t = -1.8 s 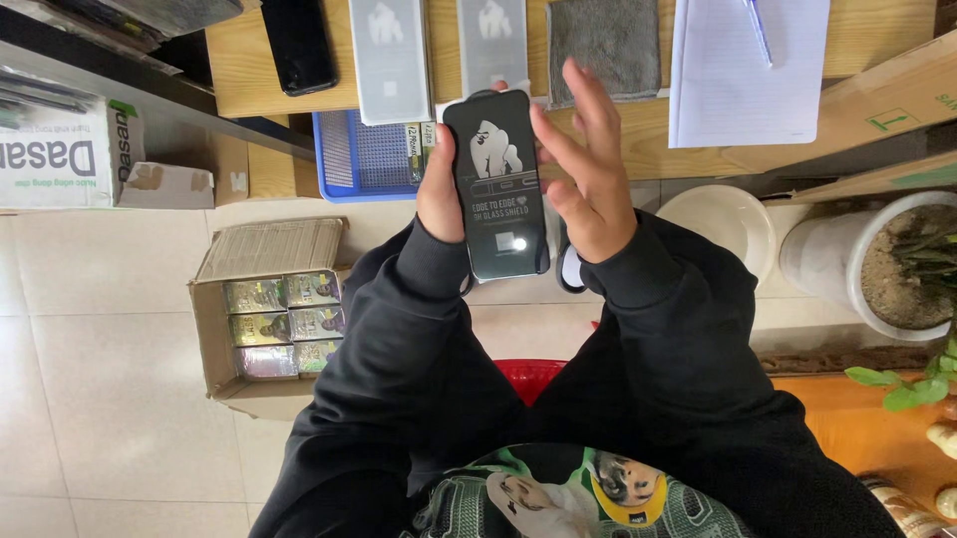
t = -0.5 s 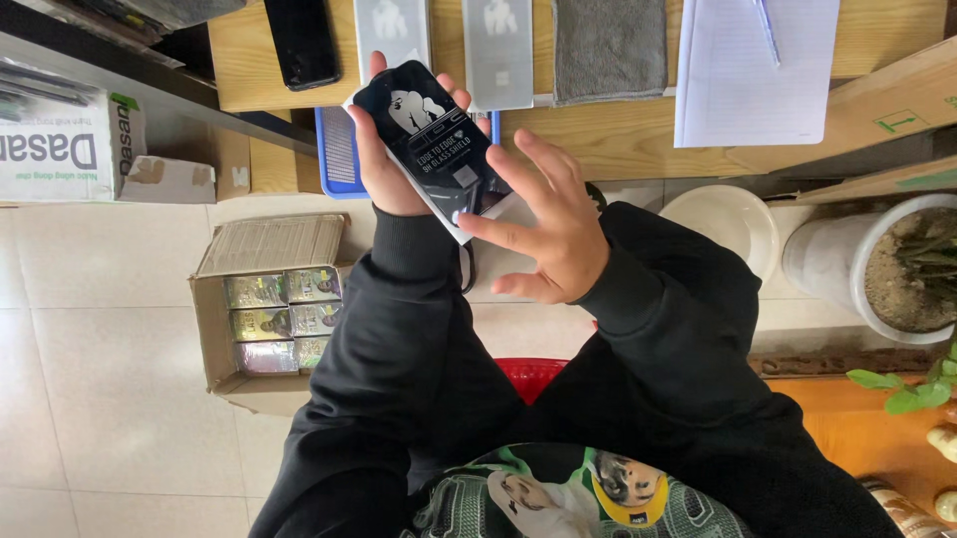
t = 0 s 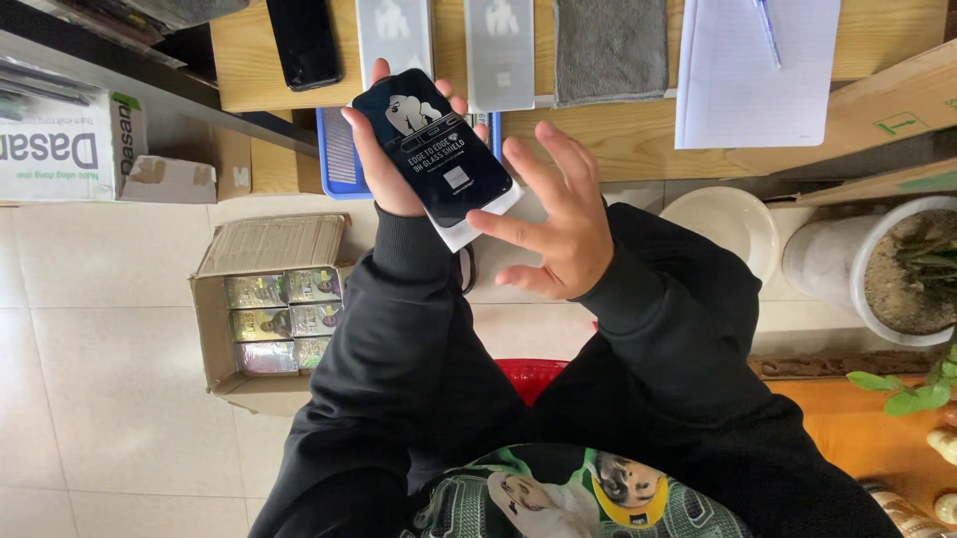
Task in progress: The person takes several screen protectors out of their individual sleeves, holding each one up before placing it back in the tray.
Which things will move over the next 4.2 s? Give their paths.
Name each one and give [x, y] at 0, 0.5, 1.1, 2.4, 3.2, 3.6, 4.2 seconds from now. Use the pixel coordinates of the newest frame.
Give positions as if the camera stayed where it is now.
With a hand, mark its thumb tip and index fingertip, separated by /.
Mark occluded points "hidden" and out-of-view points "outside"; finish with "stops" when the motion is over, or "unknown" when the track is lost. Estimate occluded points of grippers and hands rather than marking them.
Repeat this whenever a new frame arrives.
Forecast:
black screen protector with gorilla print: [432, 148] [422, 147] [439, 149] [545, 217] [475, 164] [519, 201] [468, 153]
translucent white sleeve: [461, 229] [458, 220] [462, 228] [521, 209] [468, 259] [485, 133] [419, 98]
left hand: [347, 121]/[382, 73] [339, 122]/[379, 73] [355, 119]/[388, 75] [544, 191]/[558, 124] [428, 118]/[472, 67] [493, 150]/[544, 119] [419, 113]/[470, 72]
right hand: [508, 290]/[471, 224] [528, 264]/[501, 189] [508, 297]/[472, 231] [576, 210]/[546, 135] [478, 284]/[442, 230] [549, 217]/[520, 141] [465, 318]/[424, 261]

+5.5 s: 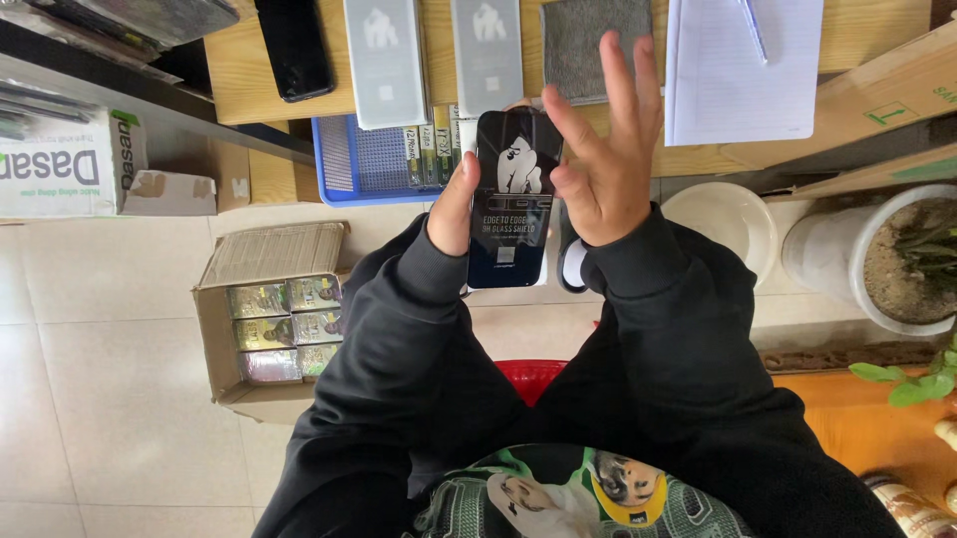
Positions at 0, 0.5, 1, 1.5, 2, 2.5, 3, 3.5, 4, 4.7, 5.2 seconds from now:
black screen protector with gorilla print: [513, 197] [543, 162] [584, 175] [583, 187] stops
translucent white sleeve: [468, 138] [525, 165] [496, 174] [505, 183] [511, 193] [512, 197] stops
left hand: [474, 160]/[539, 137] [546, 189]/[542, 125] [486, 152]/[495, 95] [498, 156]/[514, 100] [513, 162]/[530, 116] [514, 166]/[541, 130] [514, 166]/[532, 192] [512, 166]/[536, 120] [512, 165]/[538, 126] [515, 167]/[541, 187] [513, 168]/[525, 201]
right hand: [566, 189]/[549, 100] [543, 161]/[561, 87] [639, 97]/[586, 83] [651, 128]/[564, 98] [642, 134]/[558, 109] [648, 133]/[559, 111] [644, 127]/[560, 109] [645, 128]/[560, 106] [643, 124]/[560, 99] [648, 128]/[567, 101] [647, 132]/[564, 105]

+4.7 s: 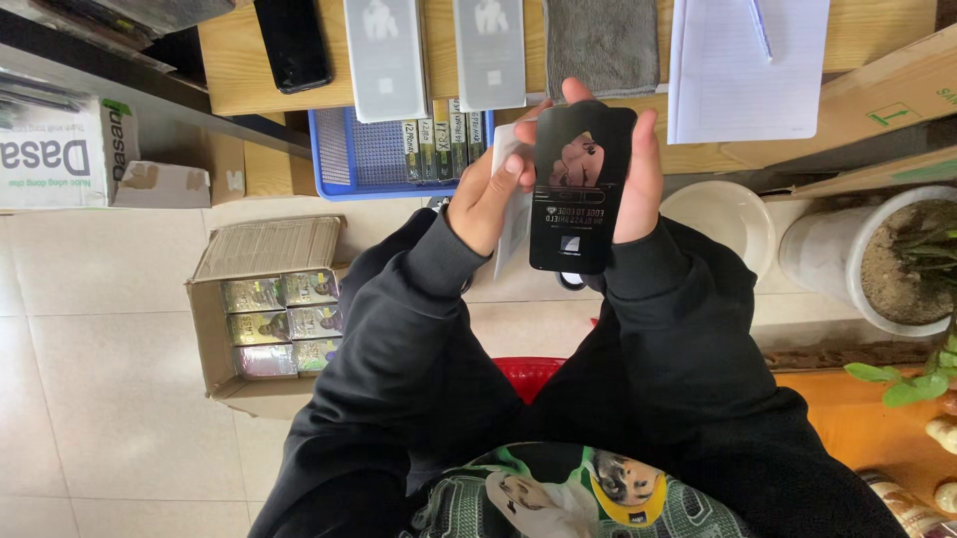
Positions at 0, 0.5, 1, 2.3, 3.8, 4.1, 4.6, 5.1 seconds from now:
black screen protector with gorilla print: [580, 187] [580, 188] [580, 190] [574, 184] [572, 183] [571, 182] [579, 179] [660, 112]
translucent white sleeve: [513, 197] [512, 200] [513, 199] [509, 194] [510, 194] [509, 194] [508, 180] [520, 137]
left hand: [516, 163]/[542, 183] [515, 164]/[526, 198] [515, 165]/[523, 199] [507, 155]/[524, 183] [510, 154]/[530, 171] [508, 155]/[525, 178] [498, 150]/[520, 171] [506, 151]/[510, 139]
right hand: [652, 125]/[570, 96] [651, 129]/[567, 99] [651, 135]/[570, 103] [640, 118]/[558, 91] [636, 114]/[558, 92] [637, 117]/[555, 95] [642, 123]/[567, 88] [779, 103]/[763, 25]

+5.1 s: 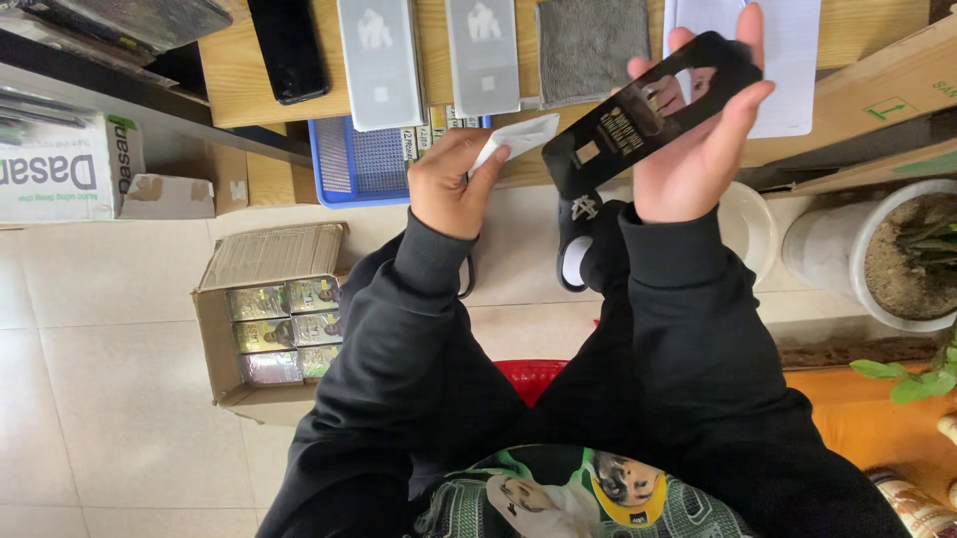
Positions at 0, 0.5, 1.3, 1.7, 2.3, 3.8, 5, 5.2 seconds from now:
black screen protector with gorilla print: [652, 114] [664, 130] [595, 194] [614, 187] [604, 186] [629, 118] [559, 157] [551, 160]
translucent white sleeve: [514, 140] [524, 143] [520, 150] [530, 152] [529, 176] [519, 176] [542, 222] [544, 224]
left hand: [501, 155]/[505, 143] [497, 164]/[513, 141] [499, 166]/[524, 146] [509, 170]/[523, 149] [533, 178]/[523, 176] [531, 174]/[533, 170] [544, 178]/[547, 187] [543, 177]/[550, 174]
right hand: [768, 101]/[752, 24] [791, 87]/[721, 32] [639, 134]/[581, 102] [674, 111]/[606, 87] [665, 109]/[600, 86] [735, 84]/[716, 61] [617, 144]/[591, 81] [594, 157]/[563, 111]

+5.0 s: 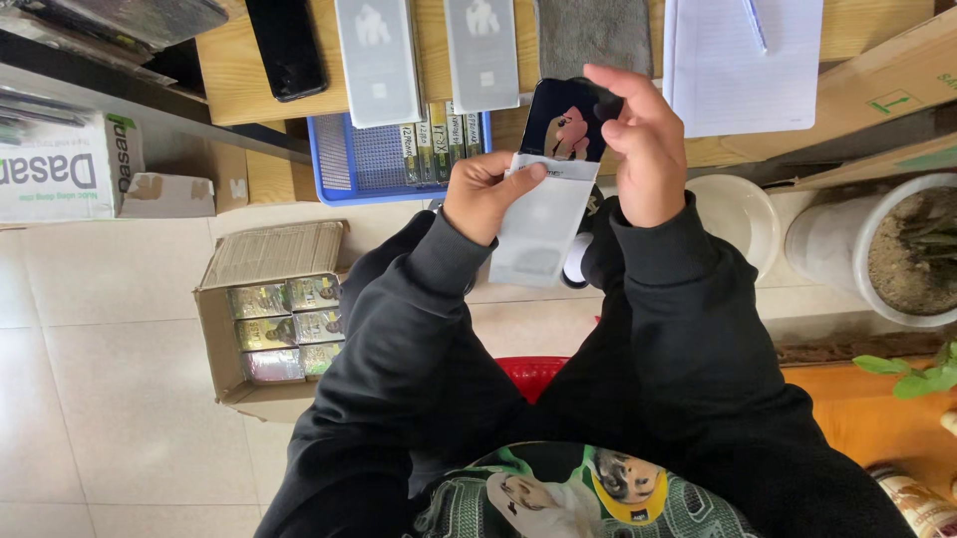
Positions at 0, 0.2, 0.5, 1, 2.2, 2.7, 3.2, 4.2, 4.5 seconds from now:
translucent white sleeve: [541, 220] [543, 221] [539, 222] [535, 217] [520, 197] [471, 169] [534, 165] [549, 190] [542, 182]
left hand: [543, 175]/[546, 184] [542, 174]/[549, 170] [536, 170]/[547, 162] [529, 161]/[529, 169] [522, 160]/[507, 138] [381, 104]/[420, 92] [522, 153]/[514, 156] [556, 188]/[525, 194] [537, 181]/[532, 166]
right hand: [616, 140]/[589, 76] [593, 154]/[562, 107] [581, 164]/[552, 119] [558, 186]/[538, 153] [529, 187]/[530, 128] [491, 247]/[495, 261] [526, 156]/[533, 188] [582, 108]/[596, 143] [594, 104]/[607, 128]

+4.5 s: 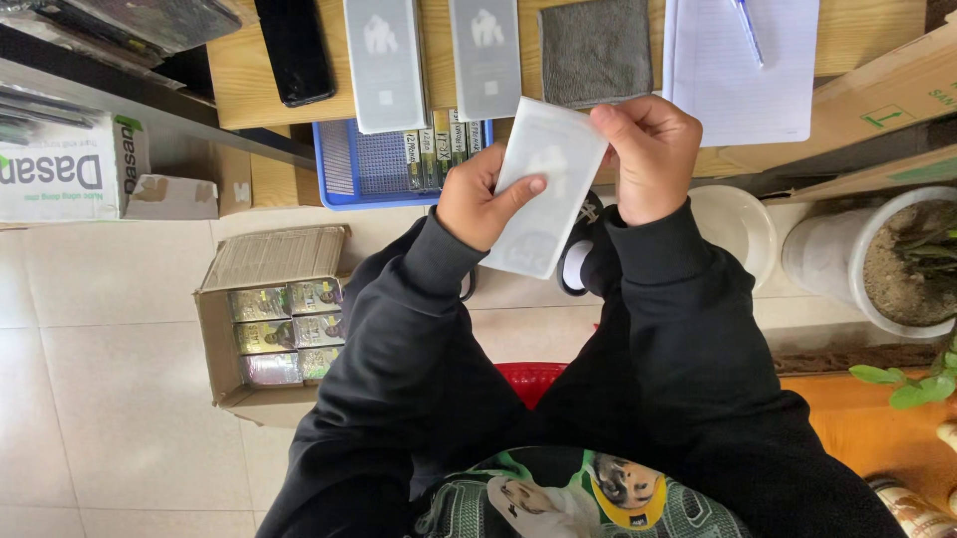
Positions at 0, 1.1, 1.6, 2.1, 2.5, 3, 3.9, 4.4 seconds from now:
translucent white sleeve: [544, 188] [452, 127] [465, 126] [371, 61] [380, 49] [382, 46] [385, 65] [385, 65]
screen protector in translucent white sleeve: [486, 51] [486, 51] [486, 51] [486, 51] [486, 51] [486, 51] [475, 63] [483, 105]
left hand: [539, 187]/[535, 173] [412, 97]/[411, 133] [428, 98]/[439, 101] [369, 79]/[343, 53] [366, 73]/[374, 55] [412, 76]/[377, 55] [486, 114]/[495, 136] [495, 142]/[497, 158]
right hand: [596, 114]/[608, 137] [499, 213]/[498, 234] [505, 209]/[503, 227] [506, 197]/[507, 213] [502, 217]/[502, 207] [497, 228]/[497, 207] [500, 227]/[503, 213] [526, 150]/[544, 137]

